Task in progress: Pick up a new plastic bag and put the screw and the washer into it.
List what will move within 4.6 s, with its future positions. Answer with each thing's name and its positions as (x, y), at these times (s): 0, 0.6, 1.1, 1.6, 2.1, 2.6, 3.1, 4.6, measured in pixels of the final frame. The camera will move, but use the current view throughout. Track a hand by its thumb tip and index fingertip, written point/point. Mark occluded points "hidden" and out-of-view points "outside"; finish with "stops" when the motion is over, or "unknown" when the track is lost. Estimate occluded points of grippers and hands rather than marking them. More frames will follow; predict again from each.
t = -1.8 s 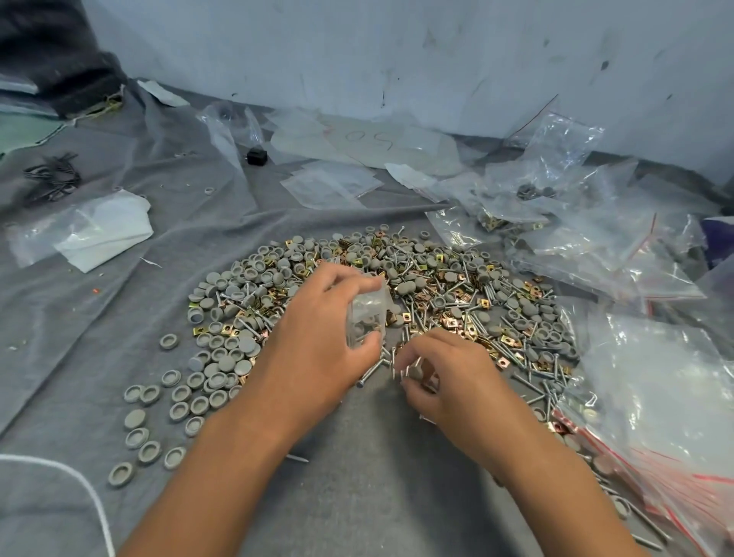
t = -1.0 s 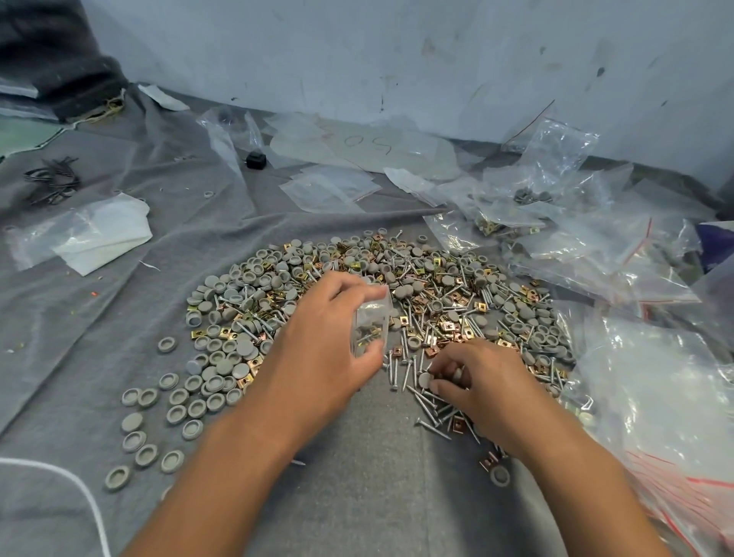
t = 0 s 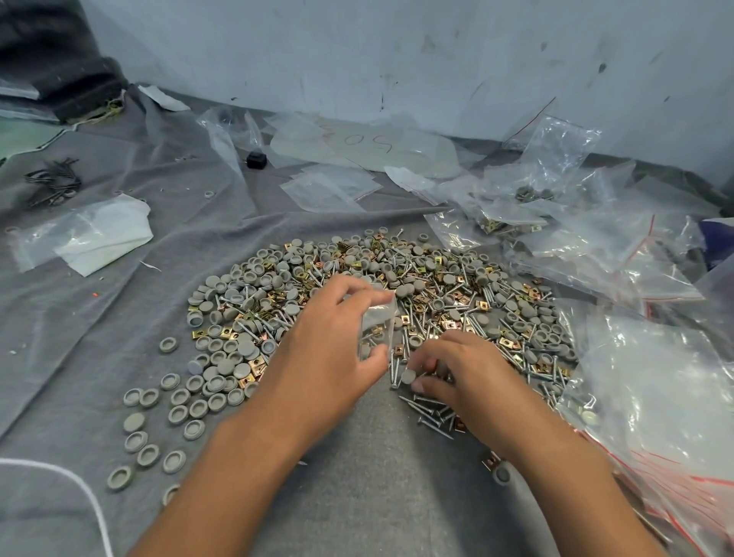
small clear zip bag: (377, 324) (382, 328) (370, 291) (375, 310) (389, 320) stops
round gray cap washer: (408, 376) (410, 309) hidden hidden hidden hidden hidden hidden
square brass washer: hidden hidden hidden hidden (450, 348) (438, 329) (420, 300) (405, 310)
left hand: (391, 343)/(399, 288) (397, 342)/(399, 293) (387, 312)/(378, 256) (395, 331)/(392, 269) (406, 340)/(409, 284) stops
right hand: (410, 382)/(404, 369) (406, 321)/(402, 288) (450, 341)/(446, 319) (454, 345)/(459, 348) (446, 341)/(442, 338) (453, 346)/(445, 340) (418, 311)/(428, 291) (409, 316)/(405, 301)

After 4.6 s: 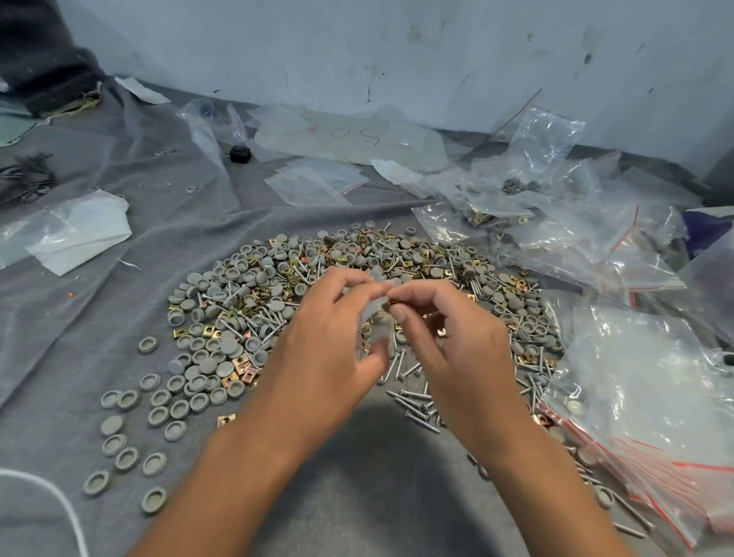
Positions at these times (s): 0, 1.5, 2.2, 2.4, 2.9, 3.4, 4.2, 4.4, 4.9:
small clear zip bag: (374, 314) (371, 316) (370, 315) (369, 314) (368, 314) (372, 314) (367, 312) (358, 288) (370, 295)
square brass washer: hidden hidden hidden (448, 324) (461, 310) (401, 293) hidden hidden hidden
left hand: (393, 335)/(394, 282) (388, 336)/(387, 275) (390, 334)/(388, 273) (388, 335)/(388, 273) (387, 333)/(385, 275) (388, 332)/(385, 279) (387, 323)/(383, 271) (410, 319)/(363, 236) (379, 313)/(384, 261)
right hand: (393, 310)/(388, 295) (444, 324)/(438, 320) (457, 320)/(455, 315) (448, 336)/(443, 315) (464, 304)/(459, 308) (406, 301)/(394, 282) (399, 302)/(391, 286) (432, 290)/(424, 270) (433, 288)/(422, 252)

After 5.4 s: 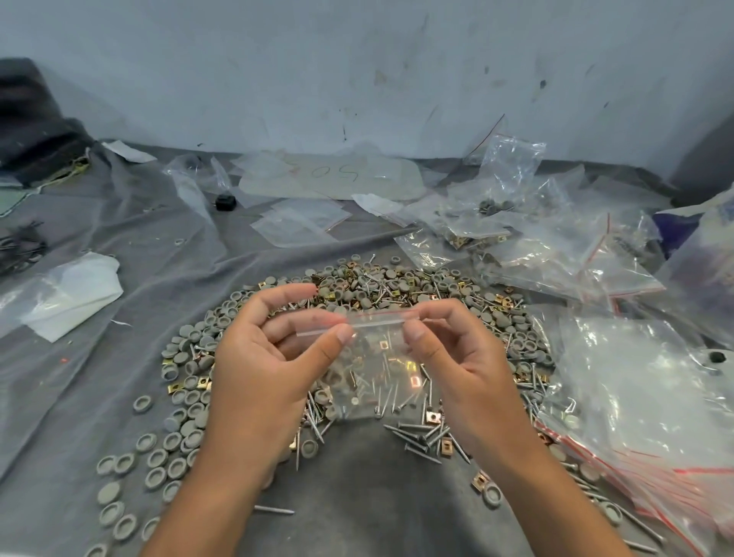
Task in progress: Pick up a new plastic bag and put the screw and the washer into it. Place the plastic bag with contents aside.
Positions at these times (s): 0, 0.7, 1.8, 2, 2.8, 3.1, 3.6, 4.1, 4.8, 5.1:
small clear zip bag: (367, 365) (377, 374) (391, 367) (394, 362) (389, 370) (387, 373) (399, 365) (379, 365) (541, 207) (555, 205)
left hand: (349, 330)/(311, 284) (367, 345)/(334, 298) (368, 336)/(321, 305) (360, 330)/(318, 309) (381, 342)/(336, 318) (387, 348)/(331, 337) (388, 361)/(345, 333) (372, 342)/(367, 302) (308, 306)/(298, 266) (318, 304)/(304, 270)
right hand: (406, 322)/(396, 323) (400, 329)/(393, 328) (416, 325)/(404, 321) (425, 322)/(411, 319) (392, 346)/(403, 329) (389, 348)/(410, 321) (442, 337)/(449, 305) (430, 348)/(430, 301) (582, 201)/(587, 199) (589, 411)/(610, 366)

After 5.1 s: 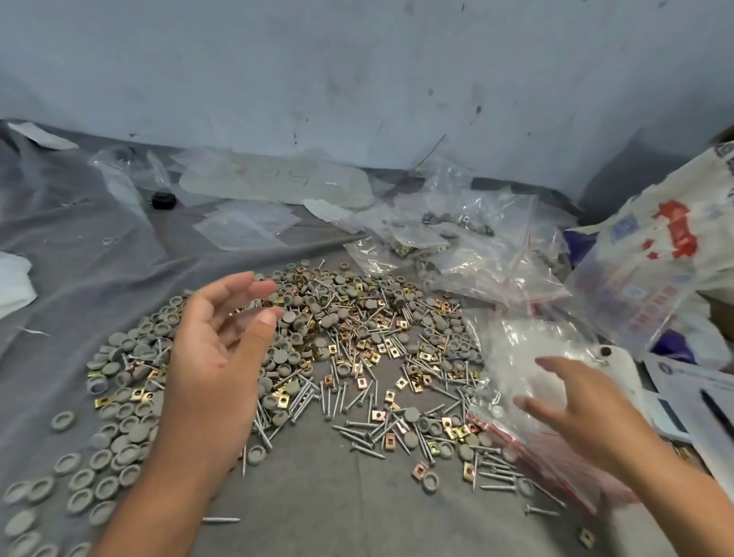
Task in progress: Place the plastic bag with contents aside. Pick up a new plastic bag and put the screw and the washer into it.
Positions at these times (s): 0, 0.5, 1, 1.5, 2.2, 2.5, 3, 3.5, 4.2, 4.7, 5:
small clear zip bag: hidden (435, 353) (350, 362) (325, 354) (333, 380) (342, 359) (304, 338) (315, 351) (333, 371) (303, 343) (310, 358)
silver screw: hidden hidden hidden hidden hidden (345, 430) (346, 437) (350, 398) hidden hidden hidden
left hand: (271, 311)/(256, 277) (368, 366)/(357, 321) (325, 362)/(331, 352) (322, 347)/(282, 339) (314, 351)/(316, 334) (317, 373)/(331, 370) (262, 352)/(293, 328) (313, 366)/(315, 326) (336, 381)/(345, 341) (299, 352)/(309, 313) (314, 361)/(324, 326)
right hand: (512, 402)/(528, 362) (461, 345)/(446, 311) (380, 315)/(378, 307) (350, 358)/(354, 323) (334, 391)/(350, 335) (346, 349)/(362, 317) (337, 441)/(348, 423) (346, 399)/(353, 410) (320, 371)/(315, 345) (349, 450)/(359, 426) (351, 428)/(363, 431)

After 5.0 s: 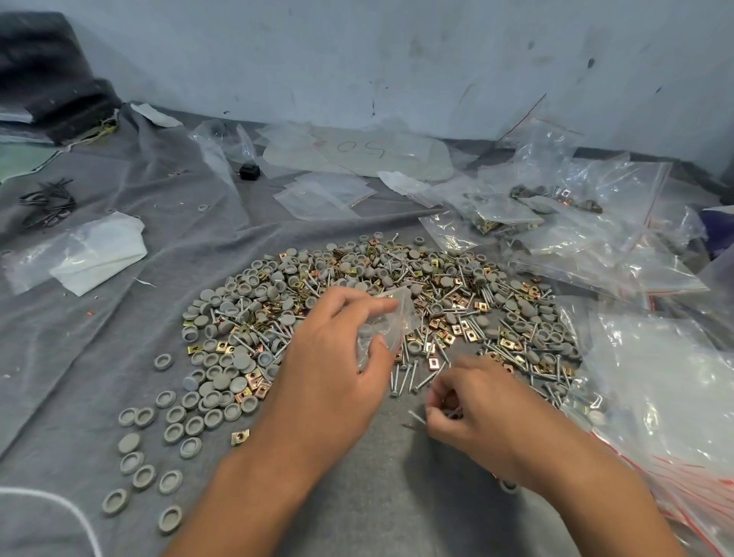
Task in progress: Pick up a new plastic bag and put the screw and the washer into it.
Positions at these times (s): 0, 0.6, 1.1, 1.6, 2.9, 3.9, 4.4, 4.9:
small clear zip bag: (383, 328) (382, 326) (382, 327) (391, 354) (362, 314) (393, 339) (346, 282) (364, 312)
silver screw: (420, 419) (417, 436) (413, 435) (392, 329) hidden hidden hidden hidden
left hand: (387, 332)/(399, 296) (385, 332)/(395, 297) (389, 335)/(399, 297) (413, 368)/(419, 321) (373, 328)/(371, 274) (412, 364)/(417, 307) (345, 297)/(342, 250) (371, 316)/(375, 276)
right hand: (421, 408)/(433, 413) (401, 425)/(399, 394) (406, 426)/(413, 424) (396, 328)/(391, 324) (396, 368)/(409, 374) (409, 346)/(399, 322) (428, 365)/(427, 352) (428, 352)/(437, 351)

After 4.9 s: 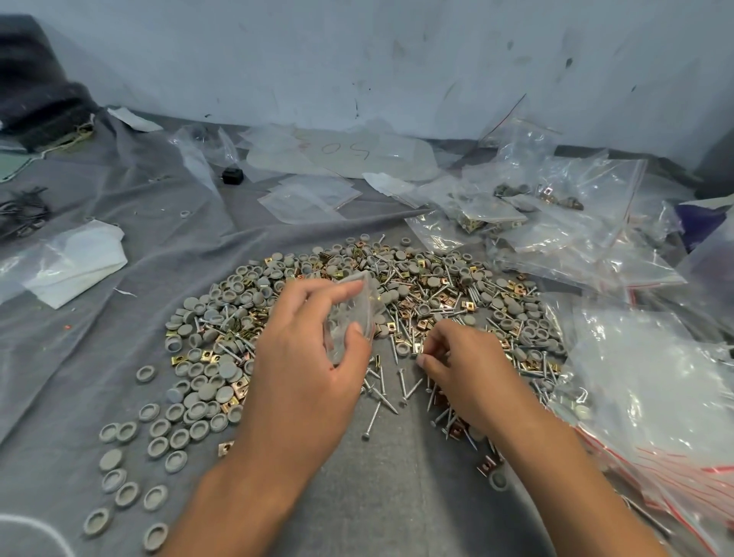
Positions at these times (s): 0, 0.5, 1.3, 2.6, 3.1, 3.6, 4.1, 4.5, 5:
small clear zip bag: (350, 316) (353, 317) (364, 331) (374, 339) (368, 335) (367, 336) (368, 337) (371, 344) (364, 333)
square brass washer: hidden (421, 345) (419, 330) hidden hidden hidden hidden hidden hidden
left hand: (357, 320)/(359, 280) (364, 323)/(362, 281) (383, 340)/(383, 291) (397, 353)/(399, 298) (387, 350)/(389, 296) (386, 351)/(387, 297) (388, 351)/(390, 300) (390, 360)/(398, 318) (382, 350)/(383, 298)
right hand: (417, 353)/(425, 352) (417, 344)/(414, 331) (423, 314)/(416, 324) (439, 347)/(435, 326) (433, 344)/(437, 350) (427, 350)/(432, 343) (419, 308)/(412, 295) (380, 341)/(375, 308) (422, 344)/(388, 322)

